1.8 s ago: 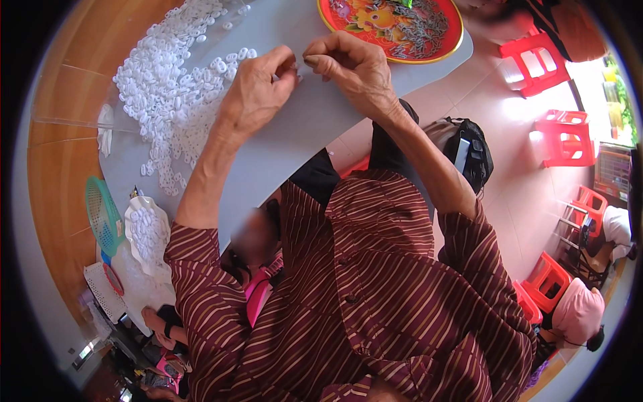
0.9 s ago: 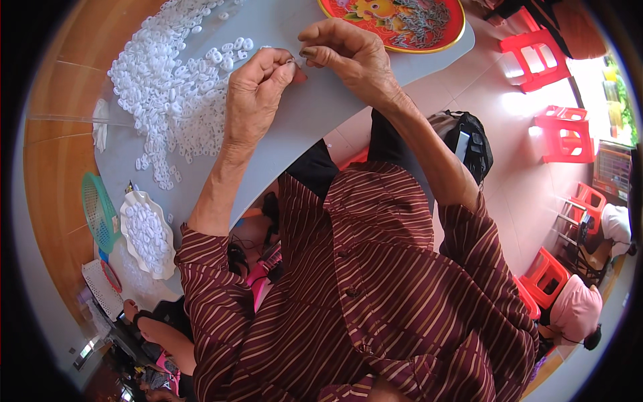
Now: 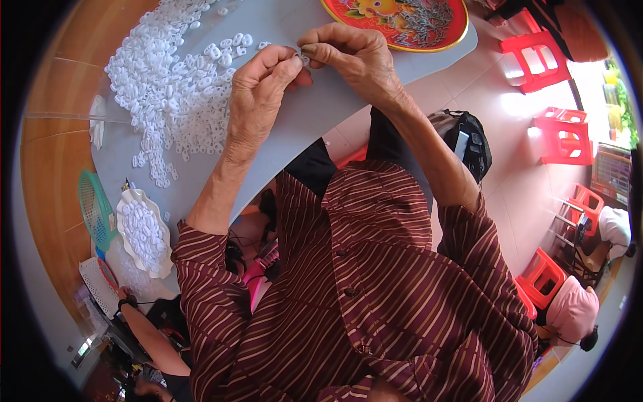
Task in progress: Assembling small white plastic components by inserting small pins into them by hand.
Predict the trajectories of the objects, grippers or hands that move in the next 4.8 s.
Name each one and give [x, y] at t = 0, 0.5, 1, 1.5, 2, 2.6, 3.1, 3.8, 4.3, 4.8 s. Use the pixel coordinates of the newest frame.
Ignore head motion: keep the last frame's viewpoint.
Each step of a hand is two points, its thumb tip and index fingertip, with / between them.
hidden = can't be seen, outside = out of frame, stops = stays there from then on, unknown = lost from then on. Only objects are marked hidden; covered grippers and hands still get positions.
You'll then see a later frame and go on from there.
flat white plastic piece with holes: [302, 58] [303, 59] [303, 58] [303, 60] [309, 61] [305, 55] [307, 61] [316, 57] [314, 62] [295, 66]
white oval plastic cap: hidden hidden hidden hidden hidden hidden hidden [270, 28] [254, 45] [290, 52]
left hand: [296, 59]/[304, 62] [296, 60]/[302, 65] [299, 60]/[301, 64] [297, 65]/[299, 66] [303, 66]/[307, 63] [251, 40]/[251, 36] [262, 44]/[259, 37] [265, 39]/[259, 38] [249, 47]/[263, 60] [282, 53]/[290, 66]
right hand: [310, 47]/[304, 44] [312, 48]/[305, 37] [309, 49]/[305, 48] [307, 48]/[310, 54] [310, 54]/[310, 56] [310, 47]/[311, 50] [307, 53]/[309, 55] [315, 52]/[315, 55] [318, 59]/[313, 55] [306, 65]/[298, 40]

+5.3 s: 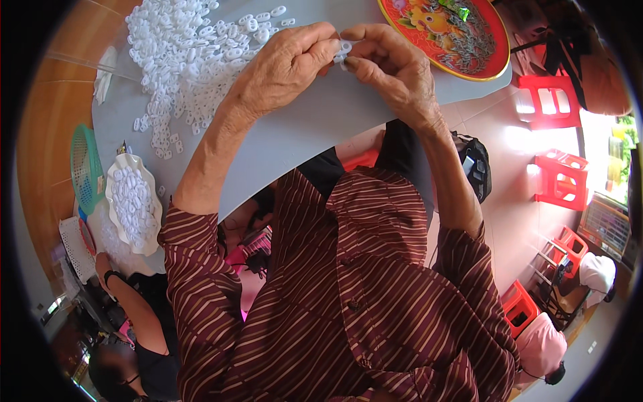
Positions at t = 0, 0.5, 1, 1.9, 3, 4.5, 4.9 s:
white oval plastic cap: [344, 48] [348, 45] [349, 43] [349, 55] [352, 59] hidden hidden
small metal pin: hidden hidden hidden hidden hidden [321, 11] [330, 26]
left hand: [341, 40]/[327, 53] [344, 39]/[336, 52] [341, 37]/[338, 46] [336, 47]/[334, 44] [340, 51]/[337, 69] [325, 36]/[335, 54] [325, 32]/[331, 42]
right hand: [353, 64]/[348, 36] [355, 59]/[352, 34] [354, 56]/[351, 35] [342, 71]/[352, 52] [354, 67]/[351, 54] [327, 8]/[324, 12] [346, 31]/[338, 33]

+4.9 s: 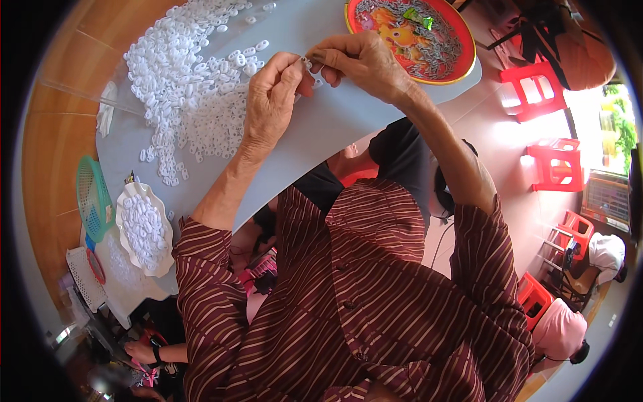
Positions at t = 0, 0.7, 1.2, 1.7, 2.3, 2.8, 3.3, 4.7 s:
flat white plastic piece with holes: [306, 63] [314, 73] [326, 91] [331, 93] [322, 90] [329, 94] [333, 96] [331, 86]
small metal pin: [306, 57] [317, 68] hidden hidden hidden hidden hidden hidden
small metal pin: hidden hidden hidden hidden [348, 48] [338, 90] [338, 93] hidden
left hand: [302, 64]/[309, 71] [310, 70]/[318, 78] [320, 89]/[324, 105] [328, 92]/[327, 104] [318, 88]/[322, 102] [324, 92]/[323, 106] [329, 95]/[326, 105] [328, 92]/[332, 96]
right hand: [320, 60]/[314, 63] [329, 68]/[323, 70] [373, 29]/[373, 29] [370, 26]/[376, 24] [364, 47]/[360, 46] [347, 88]/[339, 69] [345, 92]/[341, 74] [339, 86]/[339, 85]

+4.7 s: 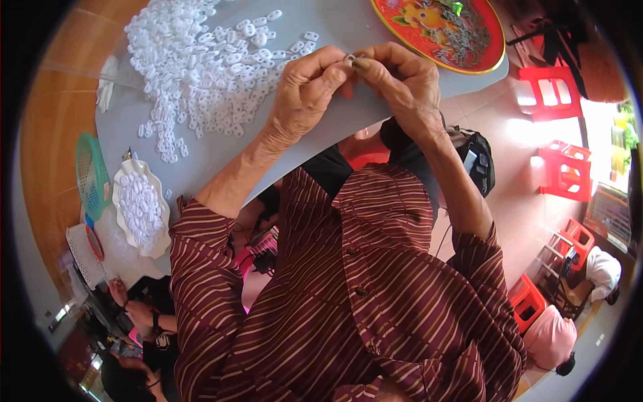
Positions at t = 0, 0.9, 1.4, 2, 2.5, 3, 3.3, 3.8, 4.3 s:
flat white plastic piece with holes: [351, 60] [355, 62] [360, 48] [326, 63] [331, 58] [330, 58] [330, 62] [332, 65] [330, 67]
white oval plastic cap: hidden [270, 24] [331, 42] [323, 48] [333, 47] [329, 47] [330, 51] [333, 57] [330, 59]
left hand: [347, 67]/[351, 71] [265, 29]/[266, 24] [313, 50]/[320, 47] [311, 44]/[325, 52] [328, 49]/[327, 60] [317, 44]/[317, 51] [320, 48]/[317, 53] [321, 54]/[320, 54] [319, 53]/[319, 52]
right hand: [360, 61]/[359, 60] [362, 68]/[359, 64] [365, 42]/[355, 42] [338, 62]/[336, 38] [340, 59]/[337, 38] [332, 67]/[330, 40] [326, 72]/[327, 45] [328, 73]/[333, 56] [326, 77]/[330, 60]

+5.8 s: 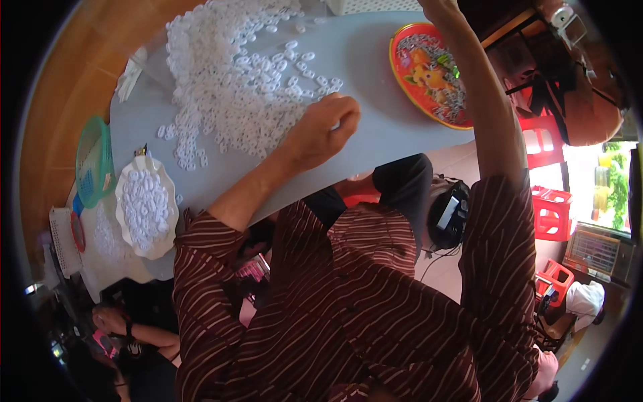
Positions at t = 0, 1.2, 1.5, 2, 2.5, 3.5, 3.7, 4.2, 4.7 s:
flat white plastic piece with holes: hidden [339, 86] [347, 93] [345, 109] [353, 119] [349, 120] [355, 119] [341, 103] [347, 105]
left hand: [354, 118]/[353, 119] [337, 90]/[337, 98] [342, 93]/[343, 101] [343, 106]/[344, 113] [349, 118]/[349, 122] [347, 120]/[347, 124] [353, 119]/[351, 123] [335, 101]/[340, 110] [341, 103]/[343, 113]
right hand: outside [354, 72]/[348, 69] [357, 94]/[351, 82] [385, 84]/[382, 77] [399, 63]/[403, 61] [413, 91]/[415, 90] [413, 86]/[416, 89] [365, 101]/[359, 94] [356, 97]/[353, 85]

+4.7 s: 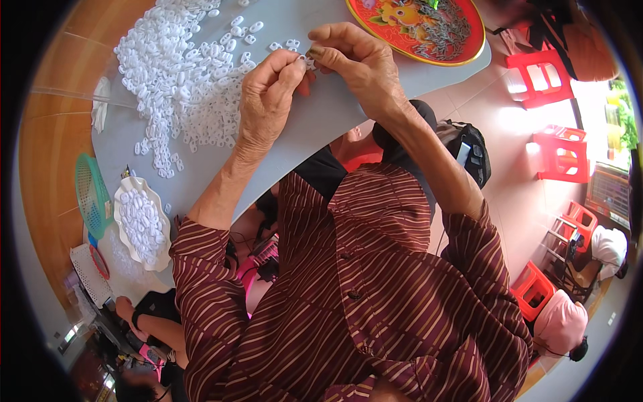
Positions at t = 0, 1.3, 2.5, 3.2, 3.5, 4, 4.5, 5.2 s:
left hand: [301, 62]/[307, 72] [311, 66]/[316, 72] [313, 69]/[317, 75] [311, 66]/[316, 74] [311, 69]/[317, 75] [312, 62]/[319, 66] [278, 39]/[279, 37] [278, 39]/[283, 44]
right hand: [316, 50]/[311, 39] [316, 55]/[317, 57] [323, 54]/[320, 59] [330, 48]/[321, 60] [323, 58]/[317, 59] [348, 35]/[324, 57] [327, 56]/[326, 58] [321, 61]/[315, 58]

